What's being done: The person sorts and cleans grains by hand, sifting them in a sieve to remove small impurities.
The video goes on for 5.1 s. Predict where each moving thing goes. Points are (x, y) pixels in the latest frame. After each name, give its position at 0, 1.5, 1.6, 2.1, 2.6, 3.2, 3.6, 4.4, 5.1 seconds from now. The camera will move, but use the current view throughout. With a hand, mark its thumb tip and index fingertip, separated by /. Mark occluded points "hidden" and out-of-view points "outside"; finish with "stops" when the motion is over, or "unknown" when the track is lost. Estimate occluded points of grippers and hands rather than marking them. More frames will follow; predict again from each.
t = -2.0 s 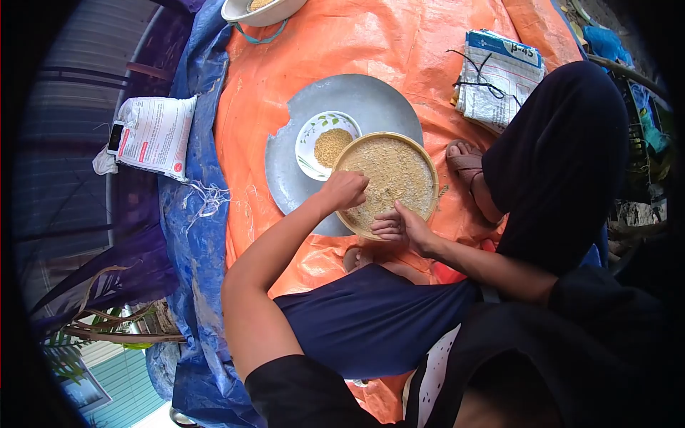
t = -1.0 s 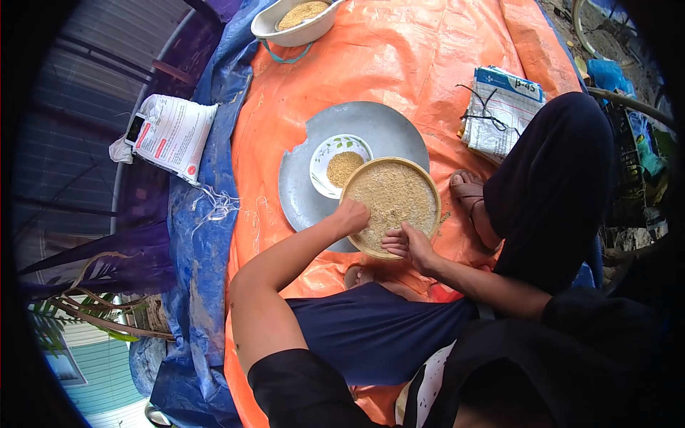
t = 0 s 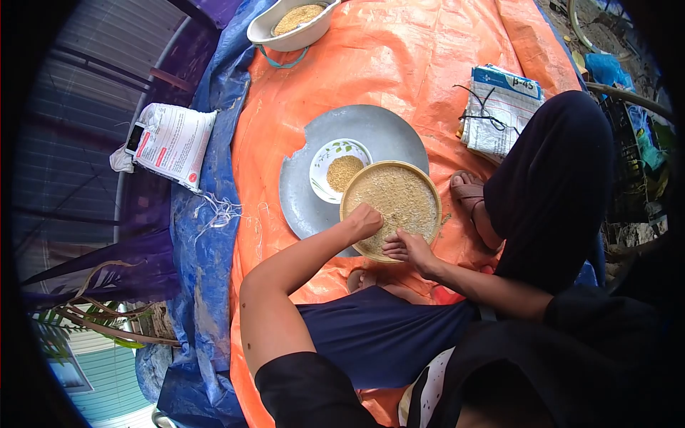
left hand: (373, 224)/(370, 222) (366, 210)/(359, 209) (375, 207)/(367, 210) (386, 190)/(390, 207) (391, 174)/(406, 195) (400, 220)/(419, 221) (397, 231)/(419, 226) (358, 213)/(358, 212) (364, 218)/(362, 218)
right hand: (399, 227)/(387, 241) (399, 228)/(387, 241) (399, 228)/(387, 241) (398, 228)/(388, 241) (398, 230)/(388, 240) (424, 205)/(398, 207) (421, 207)/(397, 211) (404, 230)/(390, 243) (401, 229)/(388, 241)

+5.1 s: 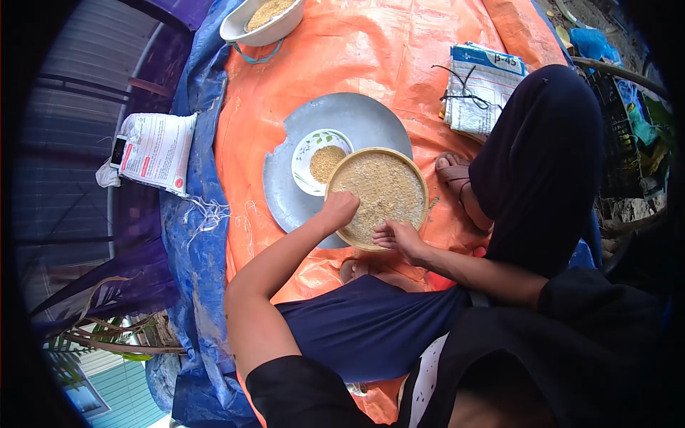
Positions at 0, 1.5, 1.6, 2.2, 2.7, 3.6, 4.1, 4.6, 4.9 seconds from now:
right hand: (387, 217)/(375, 231) (398, 204)/(371, 216) (397, 203)/(369, 217) (393, 206)/(372, 213) (391, 207)/(368, 221) (385, 213)/(369, 229) (382, 214)/(367, 229) (384, 212)/(368, 226) (387, 209)/(372, 224)

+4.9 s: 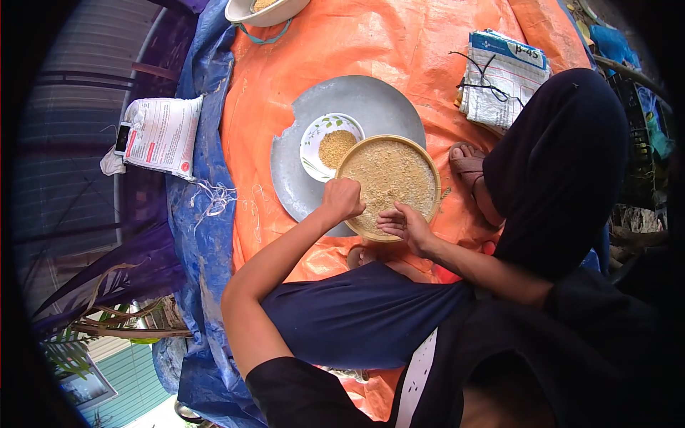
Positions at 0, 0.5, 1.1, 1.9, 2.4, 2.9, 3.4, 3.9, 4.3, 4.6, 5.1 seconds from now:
left hand: (357, 202)/(348, 199) (383, 207)/(375, 205) (355, 196)/(356, 192) (357, 196)/(357, 194) (358, 197)/(355, 197) (360, 195)/(355, 195) (362, 196)/(355, 193) (360, 195)/(354, 196) stops
right hand: (398, 201)/(382, 215) (403, 204)/(388, 215) (395, 214)/(385, 222) (394, 211)/(385, 223) (392, 211)/(383, 223) stops

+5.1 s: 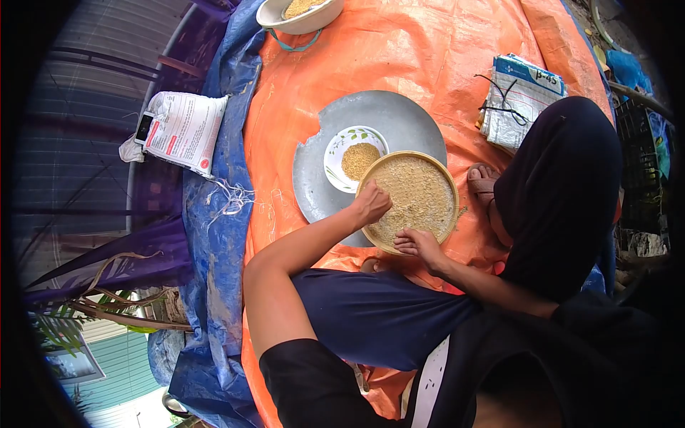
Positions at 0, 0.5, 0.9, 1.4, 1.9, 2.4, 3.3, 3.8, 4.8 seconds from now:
left hand: (377, 206)/(373, 206) (381, 210)/(376, 205) (395, 226)/(389, 223) (410, 246)/(409, 241) (387, 222)/(395, 207) (389, 220)/(391, 214) (389, 217)/(388, 214) (387, 209)/(385, 208) (391, 199)/(400, 210)
right hand: (406, 226)/(397, 236) (406, 226)/(397, 235) (415, 222)/(402, 232) (419, 221)/(402, 228) (414, 227)/(400, 236) (412, 228)/(400, 237) (410, 227)/(400, 237) (409, 228)/(399, 238) (416, 224)/(404, 236)

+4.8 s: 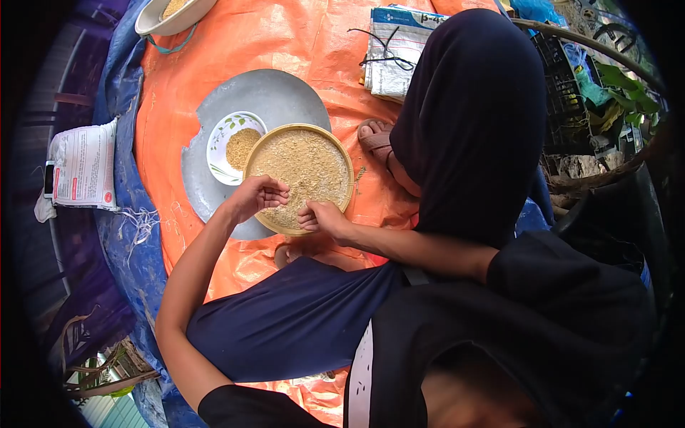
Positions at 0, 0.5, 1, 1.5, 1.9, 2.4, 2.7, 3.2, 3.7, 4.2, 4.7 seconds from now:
left hand: (273, 180)/(286, 189) (287, 197)/(293, 195) (287, 193)/(294, 193) (265, 196)/(263, 192) (268, 205)/(263, 203) (270, 199)/(266, 200) (269, 200)/(262, 198) (267, 204)/(262, 201) (273, 199)/(268, 197) (304, 210)/(301, 201) (276, 203)/(262, 201)
right hand: (308, 199)/(300, 215) (313, 186)/(295, 201) (313, 187)/(296, 203) (305, 205)/(299, 217) (302, 206)/(296, 219) (303, 204)/(296, 217) (303, 204)/(297, 217) (303, 204)/(297, 216) (304, 203)/(297, 216) (313, 192)/(300, 205) (309, 201)/(298, 215)

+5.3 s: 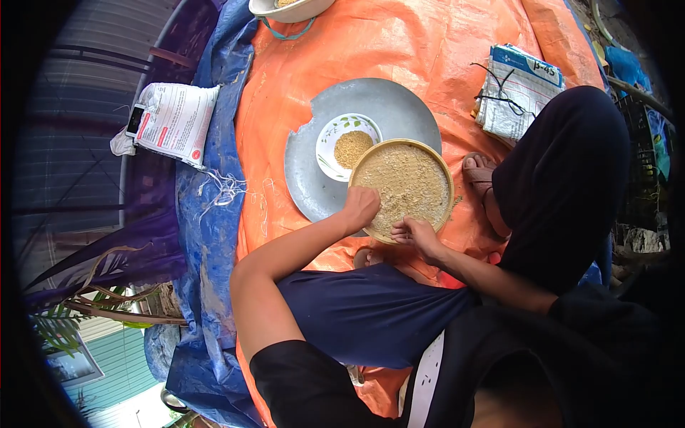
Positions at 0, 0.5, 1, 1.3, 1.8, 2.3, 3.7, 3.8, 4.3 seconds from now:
small bunch of grain husks and impurities: hidden hidden hidden hidden hidden (412, 225) (407, 225) (405, 227) (398, 239)
left hand: (375, 205)/(370, 201) (374, 203)/(372, 203) (379, 205)/(372, 203) (374, 208)/(371, 207) (392, 208)/(390, 215) (396, 216)/(394, 220) (375, 200)/(369, 200) (374, 201)/(368, 199) (369, 202)/(366, 200)
right hand: (405, 217)/(394, 227) (403, 217)/(394, 226) (403, 216)/(393, 227) (403, 217)/(393, 227) (409, 215)/(398, 224) (424, 200)/(397, 212) (411, 207)/(395, 212) (414, 203)/(392, 212) (398, 219)/(380, 230)

